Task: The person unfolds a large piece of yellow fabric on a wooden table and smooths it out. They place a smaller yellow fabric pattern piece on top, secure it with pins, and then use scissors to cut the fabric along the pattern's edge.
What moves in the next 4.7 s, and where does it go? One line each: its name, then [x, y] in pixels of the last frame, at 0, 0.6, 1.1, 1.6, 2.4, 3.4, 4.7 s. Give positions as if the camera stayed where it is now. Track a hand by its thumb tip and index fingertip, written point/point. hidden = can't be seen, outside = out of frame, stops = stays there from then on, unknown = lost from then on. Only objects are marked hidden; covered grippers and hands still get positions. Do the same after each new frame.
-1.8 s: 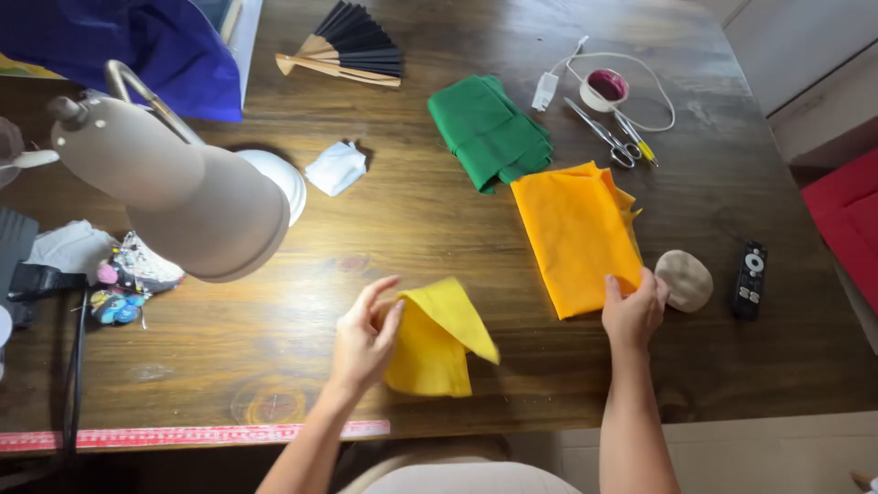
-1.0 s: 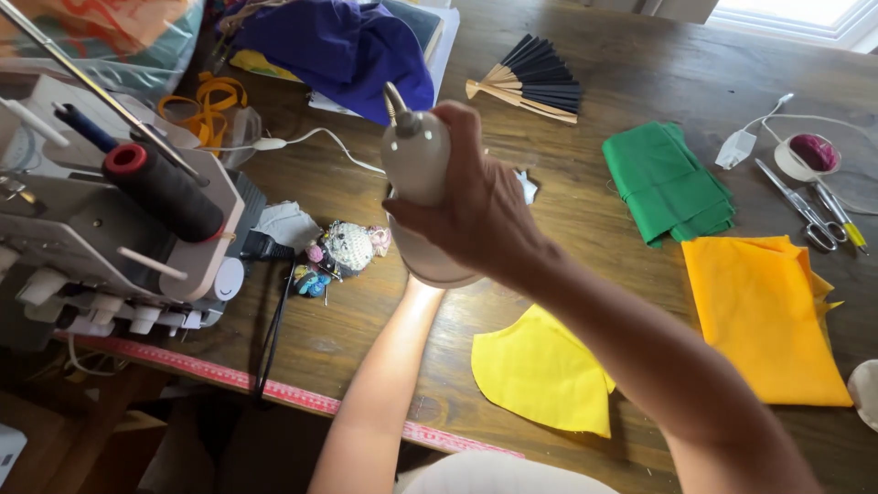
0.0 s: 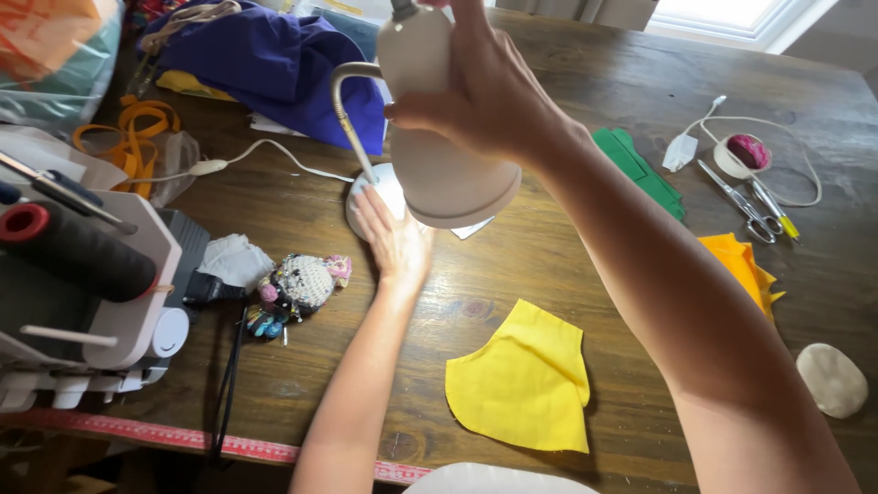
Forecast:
small yellow fabric pattern piece: [524, 380] [524, 380] [527, 361] [440, 350] stops
large golden yellow fabric: [741, 269] [700, 311] [704, 310] [640, 360] [570, 365] [586, 367] [765, 294]
white fabric scrap: [471, 229] [328, 204] [250, 216] stops
left hand: [433, 215]/[405, 186] [323, 237]/[325, 233] [548, 425]/[546, 357] [542, 365]/[505, 315] [553, 402]/[511, 346] [476, 391]/[462, 394] [701, 351]/[714, 316]
right hand: [390, 114]/[429, 4] [732, 344]/[773, 342] [777, 363]/[780, 360] [574, 422]/[562, 407] [642, 370]/[651, 373] [605, 264]/[637, 226] [847, 321]/[841, 319]

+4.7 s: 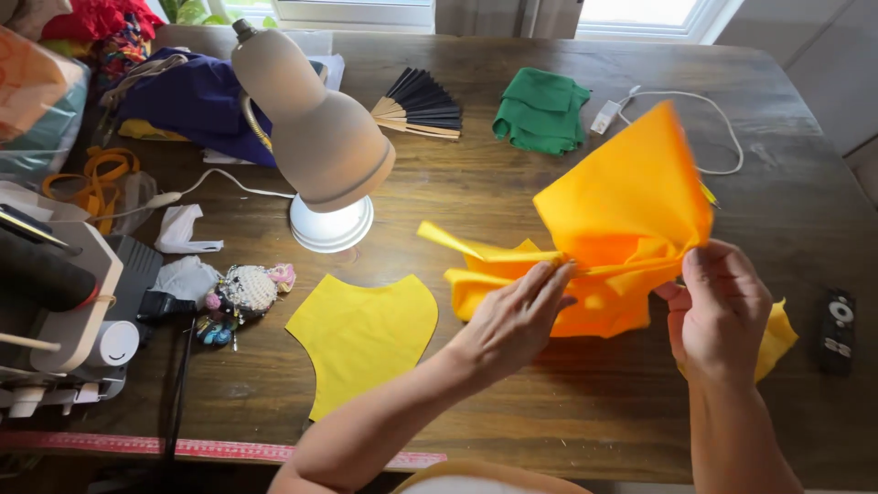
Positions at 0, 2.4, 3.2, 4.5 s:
large golden yellow fabric: [617, 240] [621, 389] [574, 232] [546, 256]
left hand: [568, 296]/[570, 262] [299, 314]/[313, 280] [379, 283]/[384, 264] [454, 354]/[451, 328]
right hand: [693, 255]/[690, 255] [873, 198]/[873, 217] [644, 369]/[641, 362] [541, 241]/[540, 238]

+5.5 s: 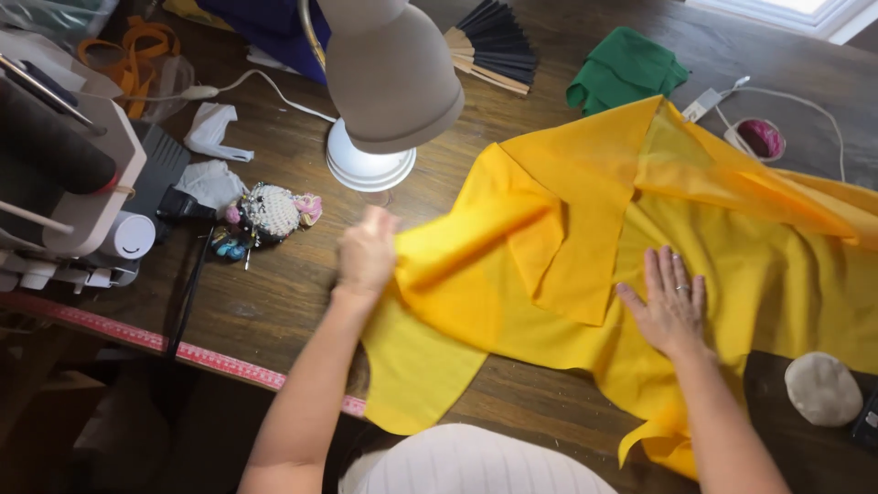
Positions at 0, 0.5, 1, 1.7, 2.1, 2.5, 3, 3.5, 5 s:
small yellow fabric pattern piece: [414, 368] [414, 368] [414, 368] [414, 368] [414, 368] [414, 368] [402, 346] [344, 307] [689, 446]
large golden yellow fabric: [617, 247] [595, 261] [589, 242] [587, 245] [604, 218] [580, 213] [583, 225] [584, 229] [624, 225]
left hand: [393, 223]/[390, 227] [363, 267]/[358, 276] [322, 274]/[316, 256] [438, 96]/[437, 85] [562, 248]/[558, 200] [519, 186]/[505, 146] [419, 326]/[399, 262] [359, 320]/[357, 317] [380, 305]/[377, 281]
right hand: [617, 284]/[645, 248] [586, 217]/[577, 217] [578, 287]/[578, 255] [586, 331]/[610, 288] [587, 311]/[603, 267] [628, 292]/[671, 259] [727, 427]/[754, 411] [720, 455]/[741, 446] [785, 452]/[774, 438]

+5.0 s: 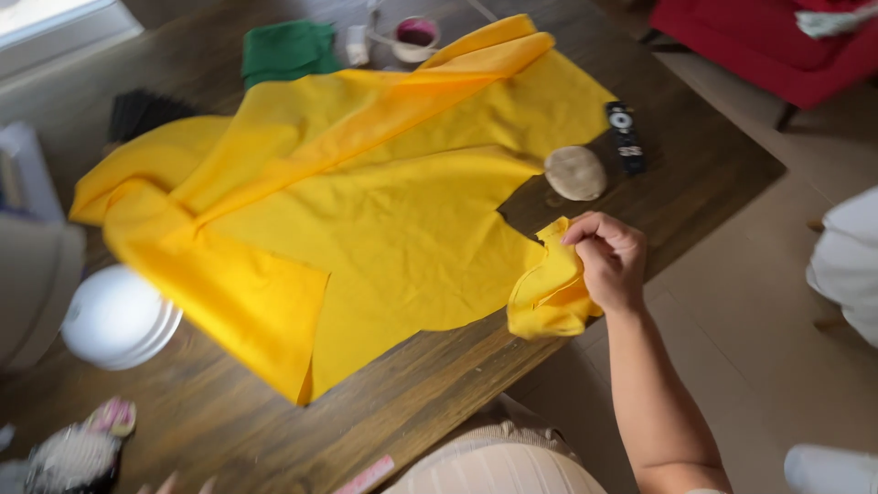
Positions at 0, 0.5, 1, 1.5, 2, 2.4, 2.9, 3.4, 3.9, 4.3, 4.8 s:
small yellow fabric pattern piece: [551, 288] [493, 287] [513, 267] [529, 254] [449, 303] [424, 312] [423, 290] [426, 293] [432, 288] [290, 371] [265, 391]
large golden yellow fabric: [357, 199] [370, 205] [341, 234] stops
left hand: [242, 445]/[219, 431] [292, 324]/[291, 328] outside [182, 472]/[153, 470] [425, 307]/[363, 255] [364, 311]/[362, 325] [364, 323]/[361, 328] [368, 334]/[362, 338] [365, 336]/[368, 341] [214, 438]/[217, 442] [198, 447]/[153, 452]
right hand: [581, 242]/[566, 243] [488, 218]/[479, 212] [511, 203]/[509, 197] [531, 193]/[532, 186] [398, 269]/[385, 272] [455, 316]/[438, 265] [474, 196]/[478, 181] [499, 272]/[502, 270] [496, 259]/[498, 244] [365, 331]/[361, 327] [372, 307]/[377, 255]

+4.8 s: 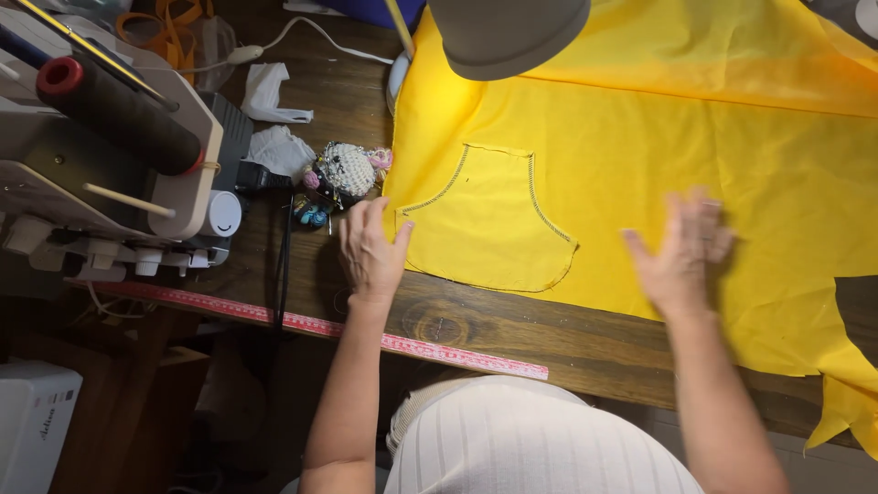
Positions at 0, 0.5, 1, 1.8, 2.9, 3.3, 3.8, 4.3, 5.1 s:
small yellow fabric pattern piece: [488, 226] [568, 246] [549, 261] [575, 247] [563, 237] stops
large golden yellow fabric: [658, 172] [699, 196] [674, 180] [692, 149] [673, 160] [678, 152] [688, 159] stops
left hand: [410, 223]/[385, 200] [493, 252]/[464, 226] [507, 233]/[480, 194] [505, 256]/[478, 240] [477, 237]/[467, 249] [483, 264]/[476, 286] [561, 268]/[544, 249] [606, 278]/[572, 215] [584, 216]/[573, 167]
right hand: [624, 236]/[668, 196] [736, 261]/[795, 228] [668, 165]/[676, 132] [633, 184]/[649, 149] [591, 175]/[595, 150] [590, 167]/[596, 151] [585, 181]/[586, 157] [588, 164]/[586, 154] [597, 157]/[595, 152]

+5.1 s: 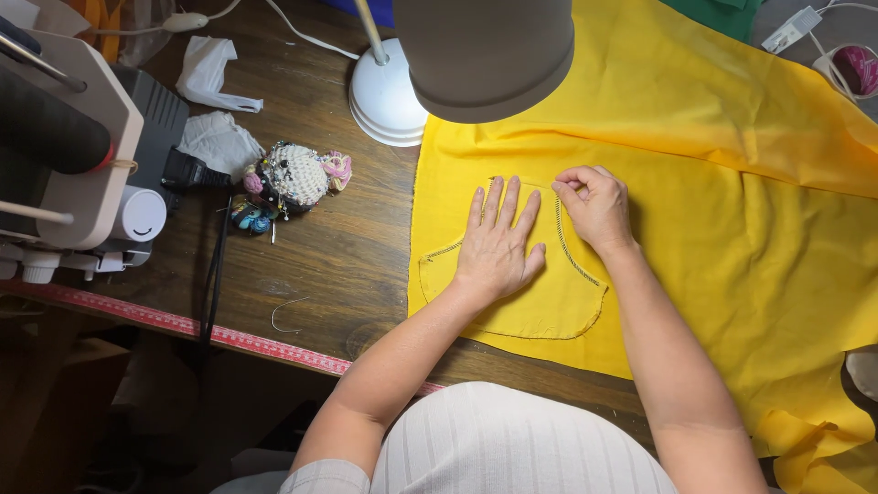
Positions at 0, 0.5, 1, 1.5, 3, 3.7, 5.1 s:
left hand: [541, 248]/[535, 197] [560, 241]/[541, 187] [564, 244]/[547, 189] stops
right hand: [560, 187]/[558, 181] [559, 187]/[563, 183] [363, 196]/[361, 195] [291, 188]/[297, 185] [542, 162]/[543, 152] [536, 163]/[533, 153] [535, 162]/[533, 155]

